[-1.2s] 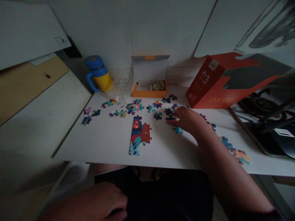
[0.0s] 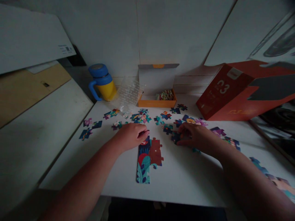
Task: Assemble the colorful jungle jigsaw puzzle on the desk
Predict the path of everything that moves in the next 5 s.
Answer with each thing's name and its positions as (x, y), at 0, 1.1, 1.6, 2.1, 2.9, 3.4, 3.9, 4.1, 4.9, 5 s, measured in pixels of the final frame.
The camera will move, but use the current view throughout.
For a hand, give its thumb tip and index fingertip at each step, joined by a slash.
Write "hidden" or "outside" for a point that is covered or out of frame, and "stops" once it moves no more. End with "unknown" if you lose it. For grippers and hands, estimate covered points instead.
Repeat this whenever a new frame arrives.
dark blue puzzle piece with orange ear shape: (166, 115) (166, 114) (166, 115) (167, 152) (167, 148) (166, 147) (167, 148) (167, 148) (166, 153) (166, 153)
assembled jungle puzzle section: (147, 155) (147, 155) (147, 155) (147, 159) (148, 159) (148, 158) (147, 158) (147, 158) (147, 161) (146, 162)
left hand: (147, 133)/(142, 138) (149, 142)/(148, 140) (149, 145)/(148, 141) (149, 145)/(148, 140) (149, 144)/(147, 140) (148, 143)/(148, 140) (148, 143)/(148, 140) stops
right hand: (179, 142)/(179, 134) (166, 117)/(172, 115) (169, 117)/(171, 115) (163, 146)/(163, 144) (166, 152)/(162, 145) (164, 153)/(161, 148) (167, 153)/(161, 151) (166, 152)/(162, 150) (173, 133)/(173, 127) (173, 135)/(174, 128)

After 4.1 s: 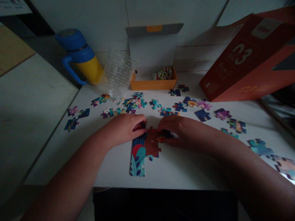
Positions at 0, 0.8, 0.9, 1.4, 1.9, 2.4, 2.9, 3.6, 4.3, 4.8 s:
dark blue puzzle piece with orange tip: (174, 114) (174, 114) (175, 116) (174, 117) (165, 119) (163, 126) stops
assembled jungle puzzle section: (142, 147) (141, 150) (141, 151) stops
left hand: (144, 131)/(143, 127) (144, 132)/(143, 129) (144, 132)/(142, 130) (145, 134)/(142, 132) (144, 133)/(141, 132) (145, 133)/(142, 131) (145, 133)/(142, 132) (144, 134)/(142, 132) (143, 124)/(139, 125) (139, 119)/(140, 114)
right hand: (163, 140)/(158, 138) (172, 117)/(172, 111) (171, 120)/(173, 112) (171, 121)/(167, 117) (166, 121)/(160, 119) (163, 124)/(164, 119) (166, 128)/(161, 122) (165, 131)/(162, 125) stops

